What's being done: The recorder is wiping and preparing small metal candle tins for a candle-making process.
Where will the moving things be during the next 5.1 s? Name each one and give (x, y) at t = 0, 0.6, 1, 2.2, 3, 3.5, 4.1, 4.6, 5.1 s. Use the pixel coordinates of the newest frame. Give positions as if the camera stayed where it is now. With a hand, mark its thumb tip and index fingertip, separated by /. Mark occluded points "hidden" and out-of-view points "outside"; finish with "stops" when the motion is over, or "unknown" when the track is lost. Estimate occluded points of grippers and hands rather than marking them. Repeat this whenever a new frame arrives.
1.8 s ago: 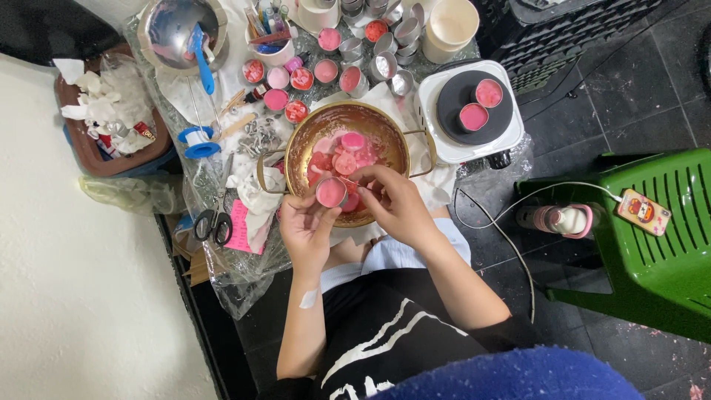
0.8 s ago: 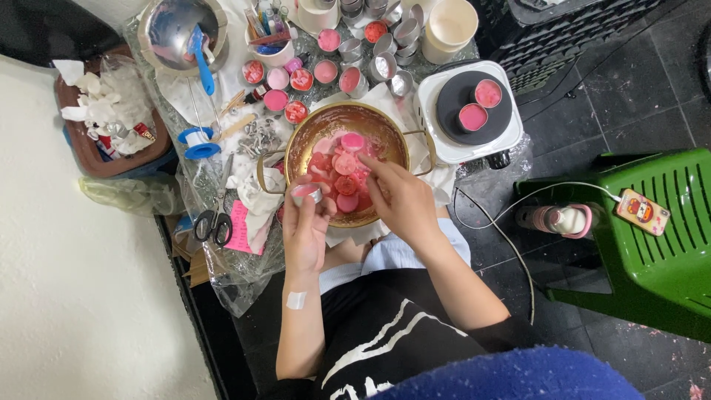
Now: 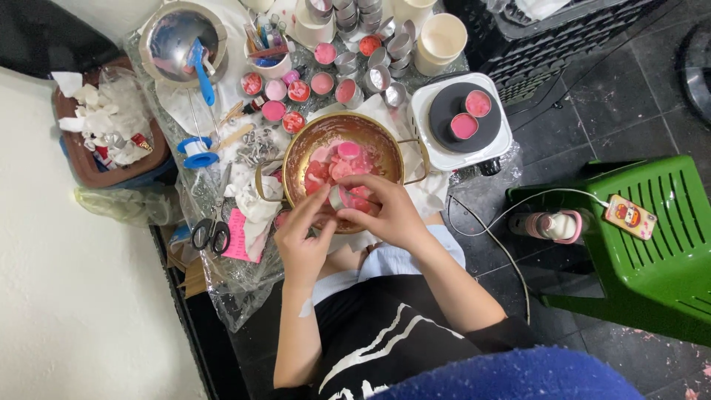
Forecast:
metal tin of pink wax: (339, 198) (359, 179) (358, 181) (228, 185) (296, 169) (354, 129) (352, 105) (350, 89) (348, 92)
metal tin of pink wax: hidden hidden hidden hidden hidden hidden (278, 225) (289, 221) (336, 187)
left hand: (333, 216)/(322, 188) (316, 205)/(313, 190) (311, 199)/(311, 186) (251, 199)/(219, 185) (313, 190)/(287, 156) (347, 176)/(322, 133) (294, 236)/(273, 209) (300, 234)/(273, 209) (346, 201)/(317, 169)
right hand: (343, 216)/(344, 182) (359, 196)/(369, 162) (357, 198)/(360, 168) (373, 161)/(376, 148) (363, 172)/(363, 151) (362, 156)/(364, 121) (327, 162)/(323, 129) (347, 103)/(359, 75) (355, 180)/(336, 171)

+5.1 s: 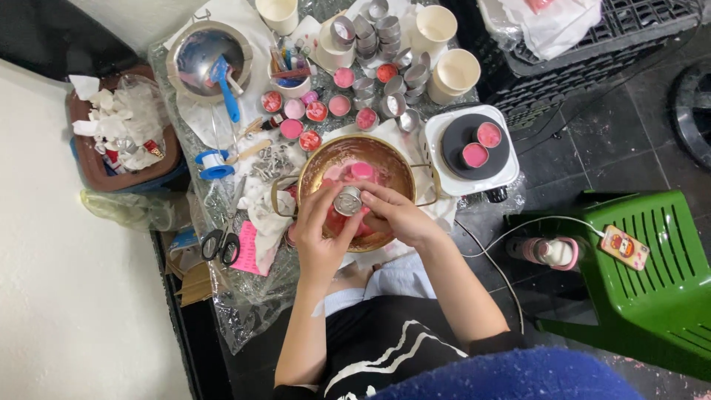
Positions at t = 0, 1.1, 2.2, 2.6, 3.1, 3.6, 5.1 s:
metal tin of pink wax: (348, 201) (335, 200) (325, 208) (329, 208) (344, 211) (348, 217) (349, 218)
thin metal pick: hidden (357, 206) hidden hidden (372, 194) (375, 199) hidden
left hand: (359, 214)/(335, 184) (323, 205)/(326, 190) (308, 209)/(332, 188) (311, 208)/(331, 188) (332, 219)/(339, 192) (360, 233)/(332, 210) (367, 231)/(339, 205)
right hand: (365, 196)/(346, 186) (369, 212)/(365, 206) (374, 200)/(379, 201) (379, 202)/(374, 190) (381, 204)/(381, 196) (378, 208)/(387, 207) (378, 217)/(376, 211)

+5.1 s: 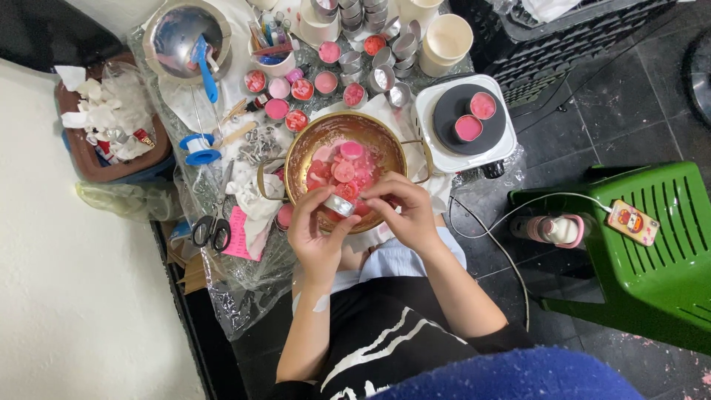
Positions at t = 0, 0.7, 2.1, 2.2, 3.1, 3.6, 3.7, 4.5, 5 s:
metal tin of pink wax: (339, 204) (344, 204) (336, 198) (336, 198) (336, 203) (334, 201) (332, 202) (299, 212) (275, 228)
left hand: (358, 217)/(327, 191) (357, 214)/(331, 189) (345, 215)/(328, 182) (344, 216)/(328, 184) (345, 219)/(318, 178) (348, 217)/(310, 179) (347, 218)/(306, 178) (312, 222)/(281, 200) (289, 236)/(258, 206)
right hand: (369, 203)/(366, 196) (365, 209)/(365, 203) (355, 212)/(353, 205) (353, 213)/(353, 206) (358, 209)/(355, 203) (357, 211)/(352, 205) (357, 212)/(352, 206) (365, 193)/(354, 182) (351, 187)/(361, 185)

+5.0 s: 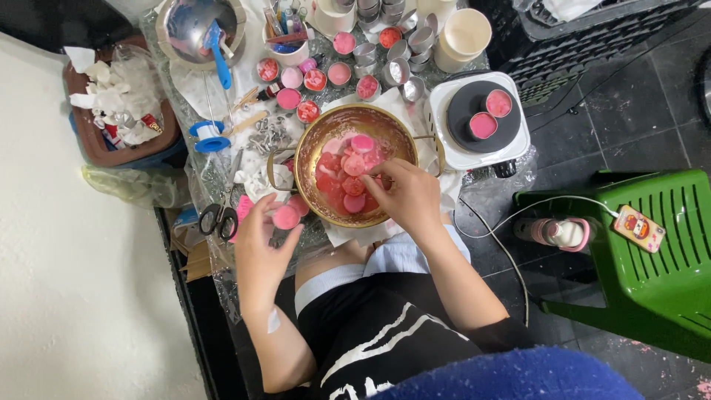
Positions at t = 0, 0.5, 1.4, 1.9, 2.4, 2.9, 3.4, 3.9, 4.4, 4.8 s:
metal tin of pink wax: (284, 217) (287, 201) stops
metal tin of bright pink wax: (288, 99) (288, 99) (288, 99) (327, 137) (358, 148) (362, 152) (352, 147) (355, 149) (354, 159) (345, 155)
left hand: (300, 225)/(270, 193) (296, 203)/(260, 177) (294, 121)/(287, 90) (345, 154)/(322, 131) (368, 161)/(346, 143) (375, 170)/(353, 145) (366, 174)/(355, 140) (366, 180)/(357, 128) (365, 180)/(358, 130) (353, 180)/(340, 145)
right hand: (365, 178)/(375, 176) (362, 177)/(371, 170) (377, 158)/(365, 141) (383, 160)/(372, 143) (380, 160)/(374, 146) (383, 163)/(377, 149) (389, 155)/(378, 137) (372, 159)/(377, 153) (367, 162)/(369, 148) (372, 159)/(375, 150)

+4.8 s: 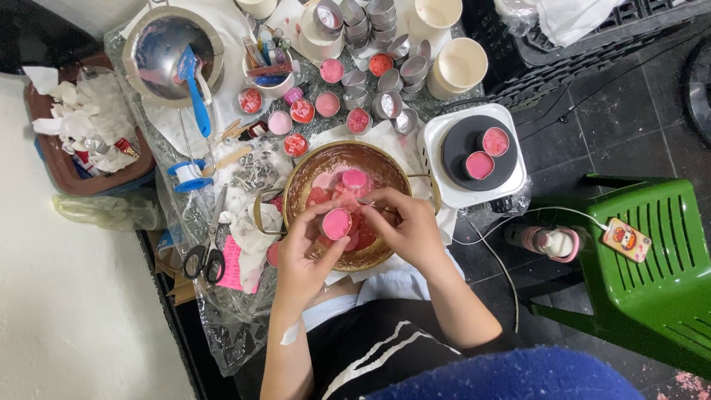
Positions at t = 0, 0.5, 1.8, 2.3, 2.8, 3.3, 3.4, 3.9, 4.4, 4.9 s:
metal tin of bright pink wax: (337, 223) (337, 230) (326, 240) (324, 241) (321, 242) (321, 242) (321, 238) (329, 229) (311, 217) (318, 238)
thin metal pick: (366, 203) (353, 215) (338, 238) (333, 239) (332, 244) hidden hidden hidden (362, 224) (357, 233)
left hand: (347, 239)/(331, 203) (346, 248)/(331, 204) (309, 233)/(332, 224) (302, 228)/(332, 232) (308, 217)/(318, 250) (322, 215)/(321, 244) (321, 212)/(324, 243) (325, 203)/(336, 223) (290, 206)/(310, 202) (331, 248)/(313, 225)
right hand: (365, 212)/(368, 201) (358, 227)/(365, 225) (357, 244)/(350, 235) (352, 243)/(344, 236) (353, 249)/(342, 243) (357, 247)/(341, 243) (356, 244)/(339, 240) (347, 235)/(341, 229) (349, 226)/(375, 226) (356, 232)/(360, 216)

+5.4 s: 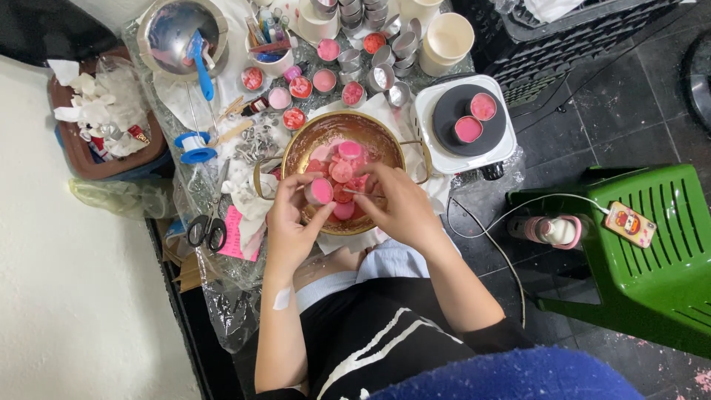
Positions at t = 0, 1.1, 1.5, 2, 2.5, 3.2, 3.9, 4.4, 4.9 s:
metal tin of bright pink wax: (319, 191) (325, 195) (319, 196) (326, 197) (330, 200) (324, 200) (329, 204) stops
left hand: (333, 206)/(311, 178) (338, 210)/(320, 178) (335, 203)/(317, 179) (335, 210)/(322, 170) (326, 206)/(328, 179) (319, 201)/(322, 181) (324, 200)/(330, 188) (327, 202)/(331, 189) (327, 206)/(324, 185)
right hand: (356, 199)/(360, 174) (364, 186)/(356, 174) (360, 194)/(357, 181) (352, 196)/(349, 186) (355, 194)/(352, 186) (351, 197)/(347, 189) (350, 199)/(346, 193) (346, 202)/(345, 194) (341, 204)/(341, 195)

